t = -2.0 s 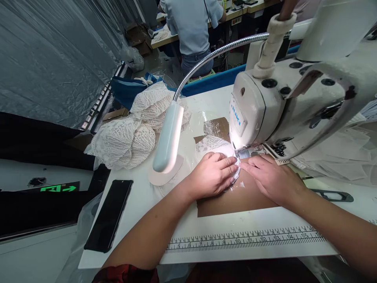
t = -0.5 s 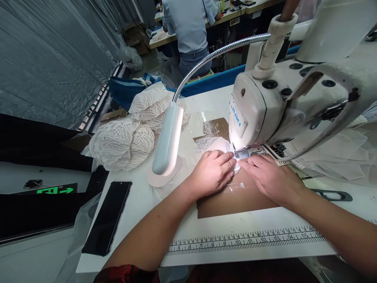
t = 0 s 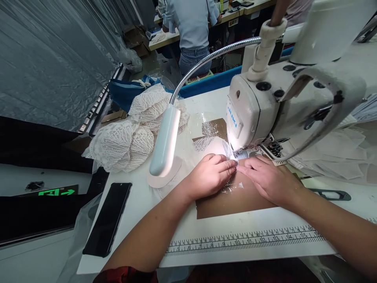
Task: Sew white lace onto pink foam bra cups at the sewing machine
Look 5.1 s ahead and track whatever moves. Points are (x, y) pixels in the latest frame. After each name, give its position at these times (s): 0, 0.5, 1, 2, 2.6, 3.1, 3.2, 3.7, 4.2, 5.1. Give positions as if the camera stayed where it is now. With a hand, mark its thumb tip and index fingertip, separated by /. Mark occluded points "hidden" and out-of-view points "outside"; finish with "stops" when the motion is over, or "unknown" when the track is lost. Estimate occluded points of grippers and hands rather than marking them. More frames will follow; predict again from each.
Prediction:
pink foam bra cup with white lace: (216, 153) (215, 152) (210, 146) (196, 142) stops
pink foam bra cup with white lace: (164, 176) (164, 176) (164, 176) (166, 196) (236, 190) (240, 191) (239, 190) (236, 187) (227, 181) (223, 179)
left hand: (233, 175)/(237, 170) (232, 175)/(236, 168) (230, 166)/(231, 156) (157, 192)/(150, 199) (235, 179)/(230, 167) (230, 170)/(233, 159) (239, 178)/(238, 170) (237, 183)/(235, 162) (234, 184)/(238, 169) (233, 185)/(236, 170)
right hand: (253, 173)/(237, 169) (253, 172)/(241, 170) (253, 170)/(236, 163) (251, 172)/(243, 169) (250, 190)/(247, 194) (249, 176)/(245, 174) (250, 175)/(243, 171) (247, 173)/(240, 166) (254, 167)/(242, 166) unknown

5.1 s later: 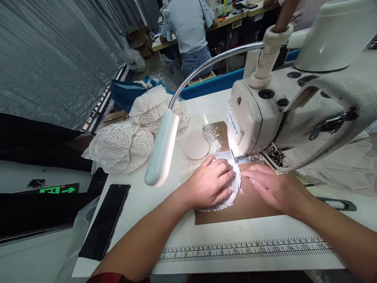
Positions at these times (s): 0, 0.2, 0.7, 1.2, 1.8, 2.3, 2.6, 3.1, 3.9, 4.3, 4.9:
pink foam bra cup with white lace: (223, 184) (223, 184) (223, 182) (221, 180) (222, 178) (221, 176) (222, 176) (222, 175) (217, 166) (216, 164) (215, 164)
left hand: (233, 191)/(237, 175) (232, 190)/(237, 174) (234, 185)/(234, 169) (234, 184)/(238, 174) (233, 182)/(237, 169) (230, 180)/(235, 173) (229, 180)/(234, 175) (232, 179)/(237, 170) (226, 172)/(232, 162) (233, 192)/(237, 178) (232, 182)/(236, 168)

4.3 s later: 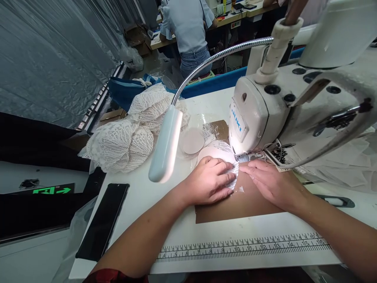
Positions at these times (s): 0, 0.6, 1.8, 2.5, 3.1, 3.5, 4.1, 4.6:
left hand: (234, 191)/(237, 176) (232, 180)/(236, 166) (230, 176)/(226, 181) (232, 187)/(237, 183) (233, 188)/(235, 184) (233, 184)/(238, 176) (234, 177)/(237, 165) (231, 173)/(236, 165)
right hand: (256, 175)/(238, 168) (254, 173)/(238, 167) (252, 184)/(239, 180) (252, 193)/(240, 193) (257, 187)/(243, 188) (254, 188)/(242, 188) (254, 184)/(244, 185) (259, 173)/(241, 166)

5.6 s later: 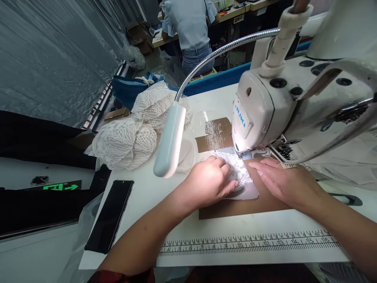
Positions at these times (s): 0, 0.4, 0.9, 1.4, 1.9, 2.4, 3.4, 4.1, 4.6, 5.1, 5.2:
pink foam bra cup with white lace: (227, 175) (226, 173) (224, 172) (223, 169) (218, 162) (217, 157) (230, 194) (227, 210) (225, 214) stops
small dark metal thread snips: hidden hidden hidden hidden hidden hidden hidden (296, 191) (247, 182) stops
left hand: (239, 184)/(228, 175) (242, 185)/(241, 177) (238, 182)/(243, 173) (239, 181)/(242, 166) (231, 170)/(236, 159) (226, 165)/(231, 157) (235, 210)/(240, 207) (239, 189)/(236, 185) (241, 193)/(242, 188) (243, 198)/(235, 200) (243, 198)/(236, 200)
right hand: (263, 169)/(249, 164) (262, 184)/(250, 183) (262, 185)/(258, 190) (260, 182)/(251, 182) (260, 174)/(245, 169) (257, 173)/(242, 166) unknown

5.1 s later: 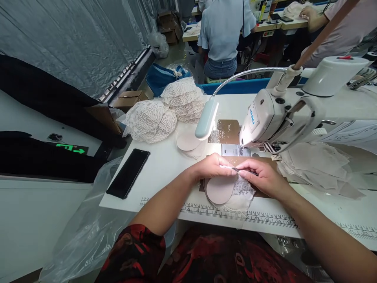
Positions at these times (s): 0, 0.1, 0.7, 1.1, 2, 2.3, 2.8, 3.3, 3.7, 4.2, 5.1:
pink foam bra cup with white lace: (188, 139) (188, 139) (188, 139) (188, 139) (188, 139) (188, 139) (188, 139) (188, 139) (205, 167) (215, 177) (218, 188)
pink foam bra cup with white lace: (221, 188) (221, 188) (220, 190) (226, 192) (237, 195) (235, 191) (233, 189) (239, 192) (258, 192) (264, 200) (264, 200)
small dark metal thread snips: (243, 170) (243, 170) (240, 170) (244, 174) (248, 167) (253, 168) (247, 174) (254, 175) (250, 189) (239, 168) (241, 169)
left hand: (238, 175)/(231, 179) (238, 175)/(232, 179) (240, 178)/(228, 180) (218, 178)/(225, 173) (243, 177)/(237, 176) (241, 176)/(238, 177) (240, 176)/(238, 178) (224, 166)/(218, 166) (214, 154)/(213, 152) (228, 171)/(230, 156) (234, 174)/(230, 175)
right hand: (239, 172)/(235, 171) (240, 172)/(235, 172) (237, 171)/(234, 172) (240, 176)/(241, 181) (243, 175)/(239, 166) (251, 173)/(243, 166) (240, 176)/(236, 172) (243, 177)/(238, 167) (254, 189)/(251, 194) (228, 169)/(231, 175) (235, 172)/(232, 169)

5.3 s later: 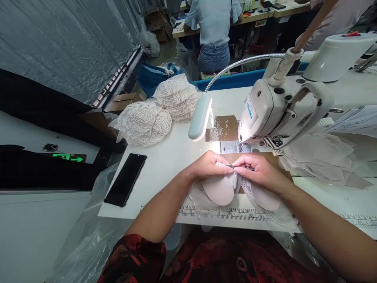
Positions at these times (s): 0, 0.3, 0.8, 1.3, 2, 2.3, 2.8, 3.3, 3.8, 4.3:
pink foam bra cup with white lace: (219, 188) (221, 188) (219, 188) (226, 187) (224, 190) (223, 191) (228, 193) (235, 175) (235, 167) (229, 158)
small dark metal thread snips: (241, 167) (238, 168) (239, 163) (244, 160) (241, 168) (238, 169) (244, 163) (253, 166) (256, 169) (248, 168)
left hand: (235, 173)/(230, 174) (232, 174)/(233, 171) (223, 170)/(225, 161) (234, 173)/(228, 173) (236, 175)/(226, 178) (236, 177)/(228, 179) (232, 178)/(239, 165) (227, 158)/(230, 154) (244, 169)/(245, 162) (235, 162)/(240, 151)
right hand: (235, 168)/(233, 169) (232, 169)/(229, 161) (232, 168)/(231, 169) (238, 164)/(231, 159) (236, 170)/(233, 168) (235, 170)/(232, 171) (236, 166)/(245, 171) (250, 168)/(248, 169) (255, 167)/(257, 171) (254, 167)/(244, 161)

